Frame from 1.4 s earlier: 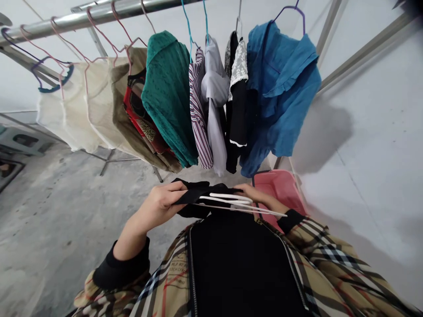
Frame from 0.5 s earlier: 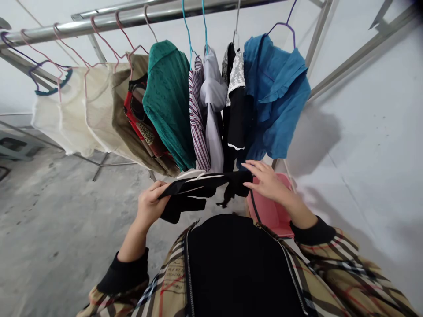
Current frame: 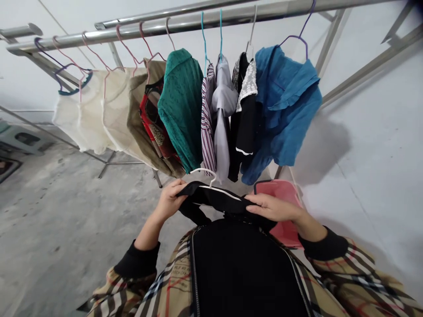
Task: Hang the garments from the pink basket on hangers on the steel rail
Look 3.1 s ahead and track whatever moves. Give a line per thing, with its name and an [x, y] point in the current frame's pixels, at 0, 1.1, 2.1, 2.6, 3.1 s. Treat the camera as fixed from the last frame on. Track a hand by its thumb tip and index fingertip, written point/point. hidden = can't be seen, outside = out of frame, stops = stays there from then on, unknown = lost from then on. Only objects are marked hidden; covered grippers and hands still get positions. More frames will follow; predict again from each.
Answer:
black garment: [221, 201] [243, 214] [239, 206] [243, 199] [244, 199]
white hanger: [215, 187] [215, 208] [222, 193] [248, 174] [261, 169]
right hand: [247, 206]/[247, 212] [267, 209]/[255, 206] [269, 205]/[256, 199] [281, 198]/[273, 193] [292, 195]/[285, 191]

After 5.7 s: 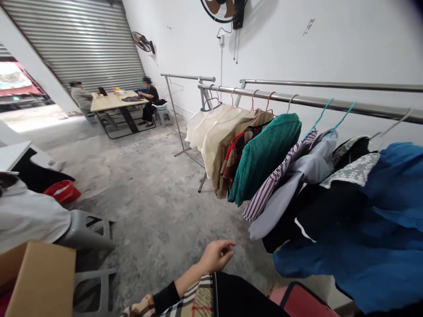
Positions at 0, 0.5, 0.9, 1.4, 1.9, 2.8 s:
red patterned top: [237, 154] [237, 154] [237, 154] [237, 154] [237, 154] [251, 153]
green shirt: [264, 154] [264, 154] [264, 154] [264, 154] [254, 152] [277, 161]
left hand: [230, 254]/[236, 245] [233, 263]/[238, 253] [227, 253]/[231, 246] [205, 209]/[209, 206] [202, 194]/[206, 193] [253, 182]/[257, 178]

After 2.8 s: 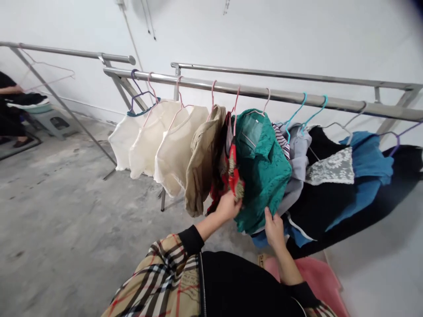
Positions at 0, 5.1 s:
white top with blue collar: [123, 139] [152, 155]
red patterned top: [230, 167] [196, 145]
green shirt: [261, 169] [236, 148]
left hand: [240, 199]/[241, 192] [151, 133]/[144, 138]
right hand: [266, 207]/[262, 205] [216, 198]/[217, 185]

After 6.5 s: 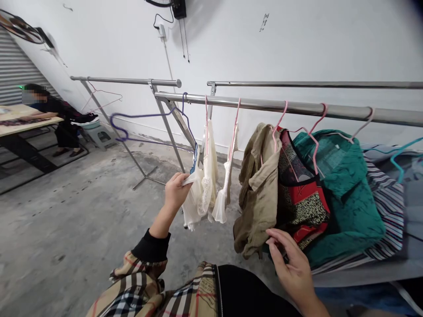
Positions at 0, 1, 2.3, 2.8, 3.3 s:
white top with blue collar: [193, 198] [241, 255] [248, 258] [247, 261] [250, 264]
left hand: [190, 180]/[192, 178] [220, 184]/[212, 166] [210, 191]/[205, 194] [211, 169]/[211, 168] [215, 175]/[214, 172]
right hand: [272, 244]/[267, 233] [248, 251]/[243, 253] [252, 252]/[248, 255] [252, 254]/[247, 256] [254, 256]/[249, 259]

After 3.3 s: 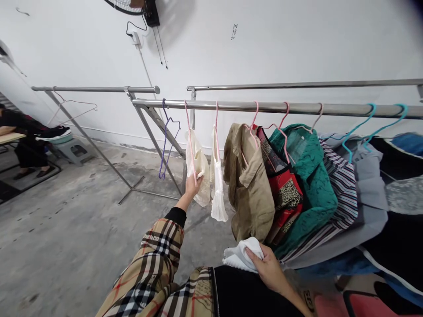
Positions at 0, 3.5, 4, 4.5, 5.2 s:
white top with blue collar: [242, 255] hidden outside outside outside
cream sheer top: [198, 169] hidden outside hidden hidden
cream sheer top: [217, 180] hidden outside hidden hidden
khaki shirt: [250, 183] [250, 183] [250, 183] [250, 183] [260, 171]
left hand: [203, 177]/[202, 174] [276, 251]/[272, 245] [281, 251]/[275, 246] [270, 185]/[254, 166] [271, 200]/[257, 202]

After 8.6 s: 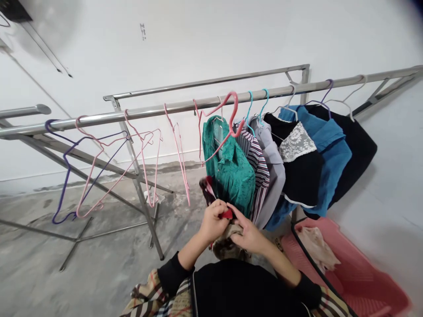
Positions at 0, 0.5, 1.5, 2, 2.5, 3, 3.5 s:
khaki shirt: [228, 242] [236, 246] [270, 228] [243, 231] [235, 233] [249, 238] [255, 218]
red patterned top: [219, 204] [250, 232] [288, 189] [245, 190] [247, 203] [255, 211] [261, 198]
green shirt: [230, 167] [230, 167] [237, 171] [229, 158] [222, 170] [232, 214] [240, 202]
left hand: [226, 215]/[228, 222] [237, 183]/[233, 176] [246, 167]/[243, 163] [248, 171]/[238, 175] [211, 186]/[218, 184] [238, 224]/[243, 206] [252, 221]/[248, 212]
right hand: [233, 235]/[226, 205] [244, 235]/[241, 239] [275, 189]/[270, 193] [234, 195]/[236, 200] [240, 204]/[239, 209] [245, 211]/[244, 210] [256, 228]/[267, 195]

